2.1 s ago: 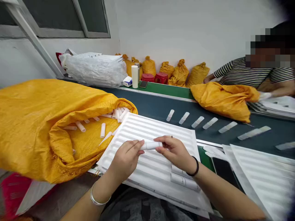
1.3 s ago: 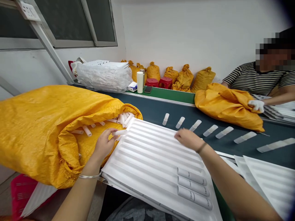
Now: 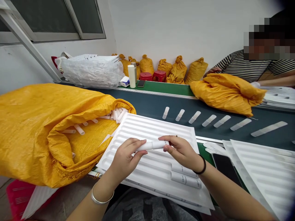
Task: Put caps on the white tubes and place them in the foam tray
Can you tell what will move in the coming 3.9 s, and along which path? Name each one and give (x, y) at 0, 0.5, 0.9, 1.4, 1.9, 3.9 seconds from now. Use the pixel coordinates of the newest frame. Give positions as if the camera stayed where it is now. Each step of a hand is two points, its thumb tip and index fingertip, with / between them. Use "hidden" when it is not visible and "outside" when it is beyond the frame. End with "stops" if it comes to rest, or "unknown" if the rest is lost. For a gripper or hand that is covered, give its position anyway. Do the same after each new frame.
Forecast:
white printed tube: (160, 144) (153, 146) (148, 119) (160, 113) stops
white printed tube: (188, 164) (188, 164) (188, 164) (188, 164) (190, 162) (171, 113)
translucent white cap insert: hidden hidden hidden (105, 138) (133, 139) hidden
left hand: (144, 151)/(148, 141) (142, 152)/(150, 144) (119, 134)/(119, 124) (107, 140)/(103, 139) (133, 140)/(135, 134) (93, 136)/(92, 139)
right hand: (163, 146)/(158, 140) (157, 146)/(152, 147) (152, 126)/(152, 123) (165, 119)/(167, 119) (195, 163)/(190, 160) (157, 121)/(160, 121)

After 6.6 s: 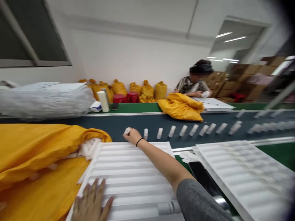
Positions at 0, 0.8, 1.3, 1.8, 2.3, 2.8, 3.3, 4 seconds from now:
white printed tube: (127, 131) (141, 145) stops
white printed tube: (175, 197) (175, 197) (175, 197) (174, 185) (171, 190) (172, 194) (169, 181) (139, 185)
translucent white cap insert: hidden hidden (64, 173) (109, 187) (124, 185) (128, 191) (133, 193) (120, 196)
right hand: (123, 135)/(125, 133) (154, 163)/(154, 162) (178, 192)/(172, 188) (179, 187)/(175, 186) (172, 178)/(168, 176) (176, 188)/(172, 187) (173, 189)/(168, 183) (143, 187)/(136, 179)

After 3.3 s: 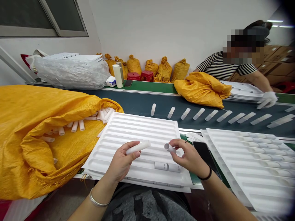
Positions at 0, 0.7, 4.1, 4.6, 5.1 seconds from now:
white printed tube: (170, 148) (139, 141) (170, 108) stops
translucent white cap insert: (138, 147) (128, 145) hidden hidden hidden
translucent white cap insert: hidden hidden hidden (95, 134) (114, 139)
left hand: (139, 152)/(137, 143) (127, 150)/(132, 139) unknown
right hand: (172, 153)/(169, 149) (146, 143)/(141, 137) unknown

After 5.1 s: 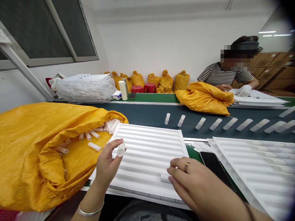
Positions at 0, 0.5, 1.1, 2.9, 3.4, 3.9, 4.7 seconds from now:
white printed tube: (165, 177) (168, 174) (154, 154) (164, 118) stops
white printed tube: (182, 181) (182, 181) (182, 181) (184, 177) (161, 146) (157, 150) (158, 124)
translucent white cap insert: (121, 149) (129, 152) (138, 160) hidden hidden hidden hidden
translucent white cap insert: (94, 146) (94, 146) (94, 146) (118, 141) (141, 151) (143, 155) hidden
left hand: (125, 150)/(122, 142) (128, 151)/(125, 145) (143, 163)/(145, 153) (120, 143)/(119, 137) (143, 153)/(140, 148) (143, 161)/(145, 149) (124, 168)/(120, 150)
right hand: (172, 182)/(171, 182) (171, 176)/(165, 170) (160, 157)/(153, 149) (186, 180)/(180, 174) (163, 151)/(160, 143) (162, 154)/(156, 146) (155, 130)/(156, 128)

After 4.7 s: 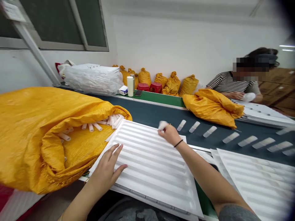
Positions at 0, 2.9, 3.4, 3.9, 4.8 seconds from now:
white printed tube: (163, 126) (190, 126) stops
white printed tube: hidden (183, 203) (183, 203) (183, 208) (159, 159)
translucent white cap insert: hidden hidden hidden (98, 130) (146, 157)

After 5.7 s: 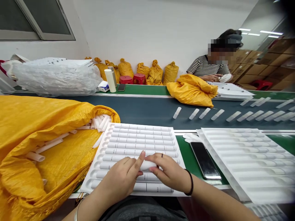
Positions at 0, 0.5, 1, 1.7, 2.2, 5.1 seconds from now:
white printed tube: (147, 165) (167, 115) (176, 114) stops
white printed tube: (166, 188) (166, 188) (166, 188) (170, 185) (159, 166) (174, 112)
translucent white cap insert: hidden hidden (73, 147) (133, 155) (146, 166) hidden
left hand: (140, 170)/(146, 153) (72, 141)/(69, 138) (79, 149)/(74, 148) (133, 159)/(136, 151) (146, 173)/(152, 158) unknown
right hand: (149, 169)/(143, 161) (166, 118)/(168, 118) (198, 150)/(196, 148) (174, 187)/(169, 182) (168, 172)/(160, 164) (198, 159)/(211, 151)

